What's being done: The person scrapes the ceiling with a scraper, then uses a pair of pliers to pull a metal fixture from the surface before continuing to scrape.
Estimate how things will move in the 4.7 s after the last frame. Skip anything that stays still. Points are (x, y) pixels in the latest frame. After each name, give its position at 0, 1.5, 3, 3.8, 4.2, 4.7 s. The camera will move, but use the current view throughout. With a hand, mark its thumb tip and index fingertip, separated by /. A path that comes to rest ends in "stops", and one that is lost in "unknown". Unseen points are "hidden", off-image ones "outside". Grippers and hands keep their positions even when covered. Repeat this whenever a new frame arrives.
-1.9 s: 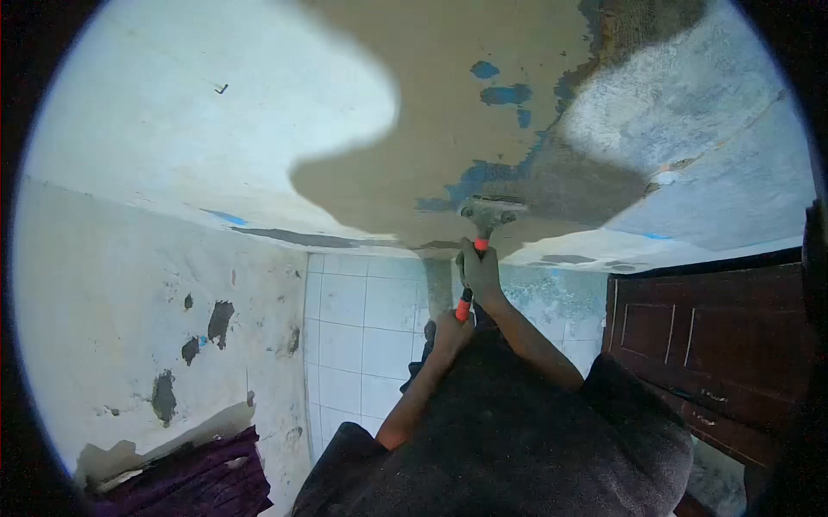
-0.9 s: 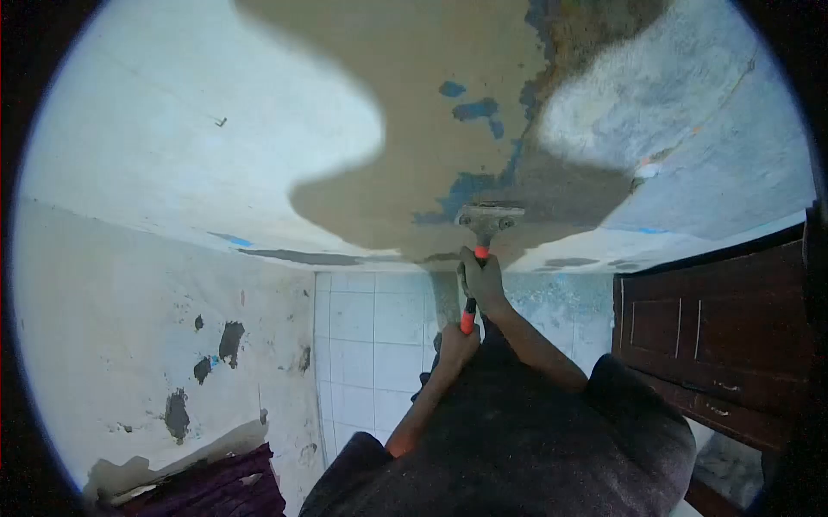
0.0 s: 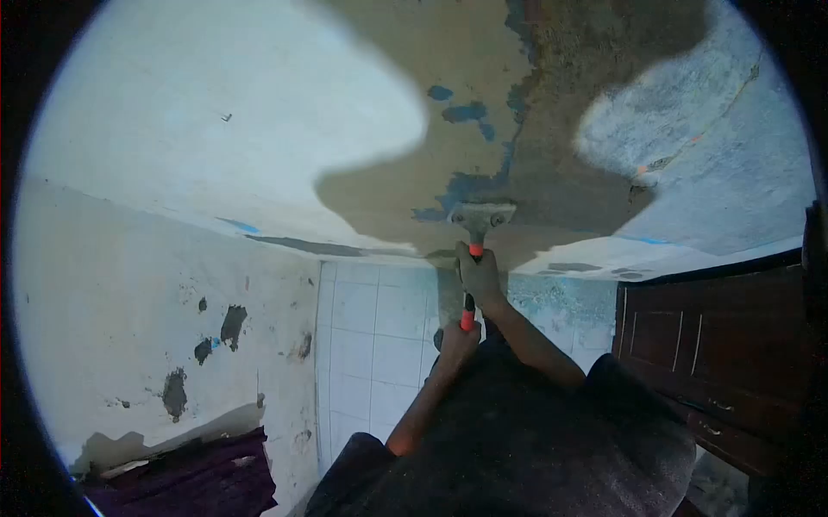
metal scraper with red and black handle: (476, 251) (489, 249) (488, 251) (485, 238) (481, 253) (483, 235)
left hand: (474, 325)/(471, 336) (487, 315)/(485, 316) (483, 316)/(478, 331) (479, 303)/(476, 308) (478, 320)/(472, 330) (476, 297)/(474, 290)
right hand: (458, 245)/(460, 268) (474, 236)/(471, 230) (476, 238)/(474, 233) (467, 225)/(463, 231) (467, 242)/(467, 236) (467, 219)/(463, 229)

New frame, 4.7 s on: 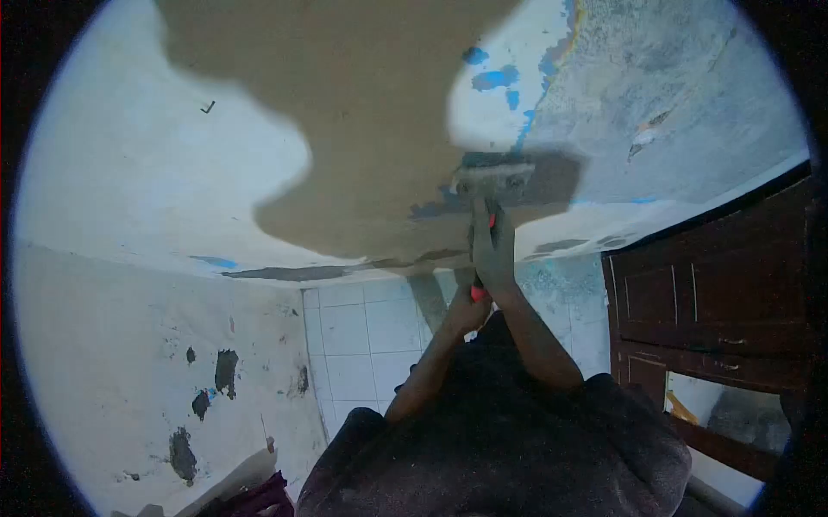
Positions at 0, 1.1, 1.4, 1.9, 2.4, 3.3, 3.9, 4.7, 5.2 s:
metal scraper with red and black handle: (490, 221) (493, 236) (493, 236) (494, 238) (491, 232) (488, 230) (483, 238) (475, 244) (472, 246)
left hand: (490, 288)/(485, 282) (498, 308)/(492, 318) (498, 315)/(492, 323) (496, 316)/(489, 329) (498, 306)/(492, 315) (501, 310)/(498, 319) (493, 319)/(485, 324) (477, 312)/(472, 322) (472, 304)/(467, 316)
right hand: (479, 204)/(473, 216) (480, 221)/(474, 222) (478, 222)/(474, 228) (478, 224)/(476, 217) (481, 213)/(476, 222) (476, 210)/(471, 225) (472, 215)/(470, 233) (464, 223)/(455, 233) (462, 226)/(455, 235)

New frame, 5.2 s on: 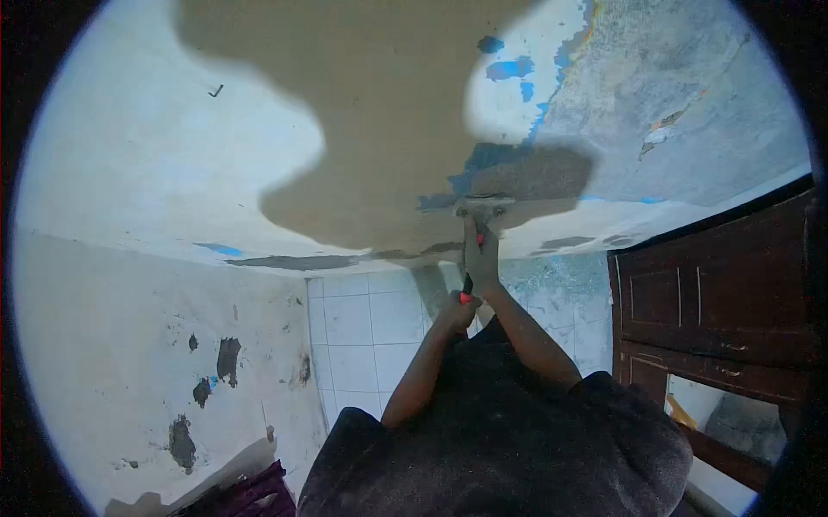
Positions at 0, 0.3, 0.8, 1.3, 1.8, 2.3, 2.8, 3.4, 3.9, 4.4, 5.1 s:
metal scraper with red and black handle: (480, 239) (488, 226) (495, 231) (499, 226) (499, 225) (500, 229) (486, 231) (459, 228) (464, 223) (470, 225) (474, 224)
left hand: (478, 298)/(473, 310) (481, 287)/(475, 291) (483, 297)/(477, 302) (499, 302)/(491, 306) (486, 307)/(478, 313) (484, 305)/(476, 316) (455, 309)/(463, 322) (408, 322)/(409, 303) (396, 320)/(400, 298) (403, 324)/(410, 305) (410, 318)/(413, 298)
right hand: (471, 219)/(463, 227) (477, 203)/(470, 211) (486, 207)/(479, 210) (484, 202)/(477, 211) (488, 197)/(487, 222) (489, 199)/(482, 225) (497, 194)/(489, 222) (482, 200)/(455, 217) (489, 196)/(461, 214) (493, 197)/(466, 213) (490, 196)/(470, 209)

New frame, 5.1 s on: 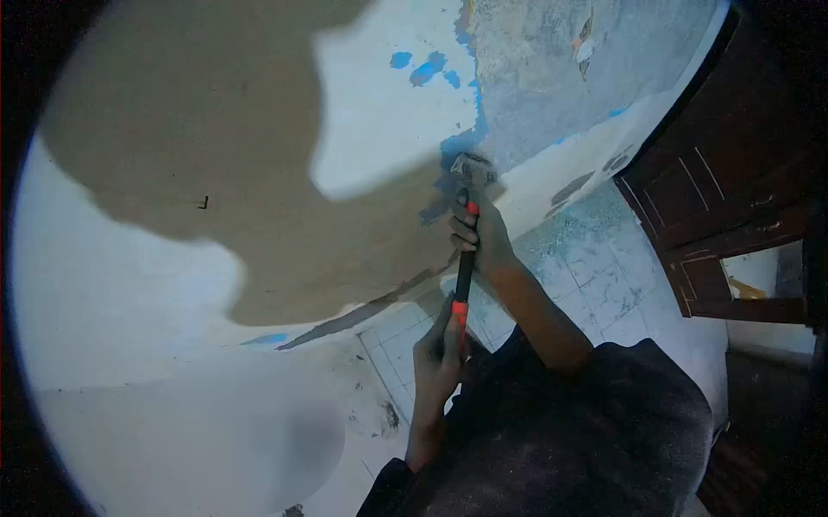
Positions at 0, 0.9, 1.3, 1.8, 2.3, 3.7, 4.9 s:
metal scraper with red and black handle: (472, 212) (474, 210) (496, 191) (490, 197) (496, 202) (499, 202) (502, 180)
left hand: (456, 319)/(453, 301) (454, 318)/(452, 303) (471, 302)/(467, 287) (472, 304)/(471, 294) (530, 274)/(526, 292) (546, 279)/(539, 284) (534, 260)/(535, 274)
right hand: (474, 181)/(463, 201) (485, 175)/(468, 200) (509, 158)/(491, 183) (498, 162)/(484, 191) (476, 181)/(472, 180) (487, 174)/(484, 184) (485, 147)/(486, 164)

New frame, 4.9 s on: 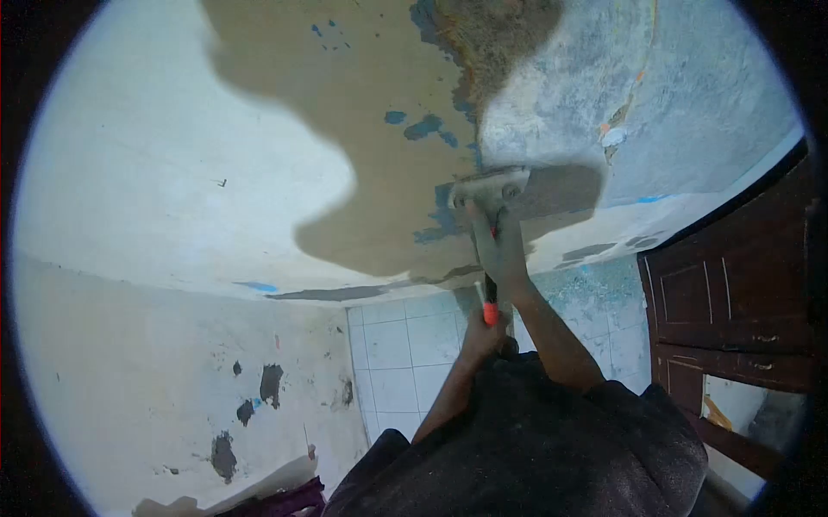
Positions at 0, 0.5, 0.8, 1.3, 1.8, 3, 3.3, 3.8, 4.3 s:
metal scraper with red and black handle: (493, 233) (493, 250) (490, 251) (497, 245) (500, 248) (508, 230) (504, 246) stops
left hand: (503, 312)/(500, 324) (499, 325)/(495, 336) (496, 326)/(492, 341) (496, 319)/(491, 335) (506, 326)/(499, 338) (512, 323)/(507, 332) (517, 334)/(508, 343) stops
right hand: (472, 204)/(471, 219) (468, 223)/(467, 232) (462, 228)/(462, 238) (469, 220)/(465, 224) (478, 223)/(475, 234) (482, 196)/(486, 222) (481, 217)/(483, 239) (483, 218)/(479, 236) (481, 215)/(475, 229)

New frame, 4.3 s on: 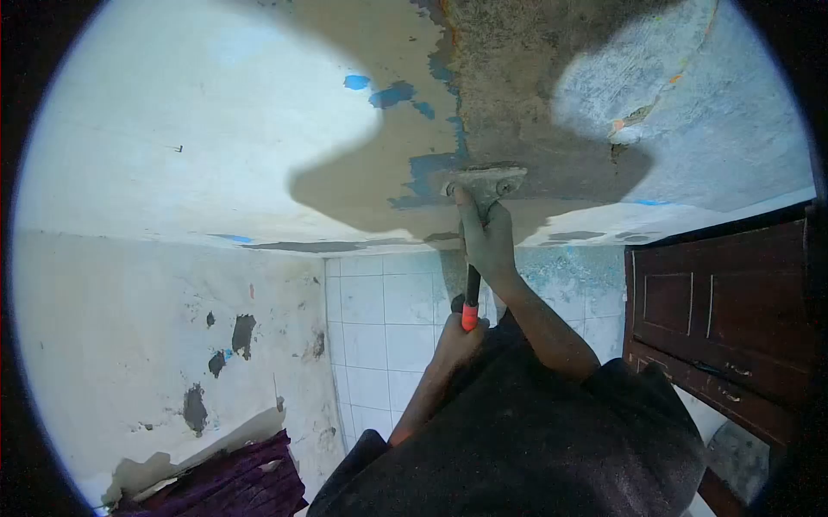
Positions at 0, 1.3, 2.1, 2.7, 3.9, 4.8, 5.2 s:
metal scraper with red and black handle: (484, 226) (470, 225) (466, 207) (463, 225) (458, 213) (468, 221) (468, 224)
left hand: (485, 322)/(478, 331) (483, 313)/(474, 322) (477, 290)/(470, 298) (484, 304)/(477, 308) (475, 293)/(469, 299) (482, 303)/(472, 306) (483, 311)/(473, 320)
right hand: (462, 194)/(454, 207) (441, 196)/(438, 201) (438, 191)/(440, 210) (441, 208)/(441, 221) (434, 202)/(435, 214) (438, 202)/(439, 213) (439, 206)/(437, 206)

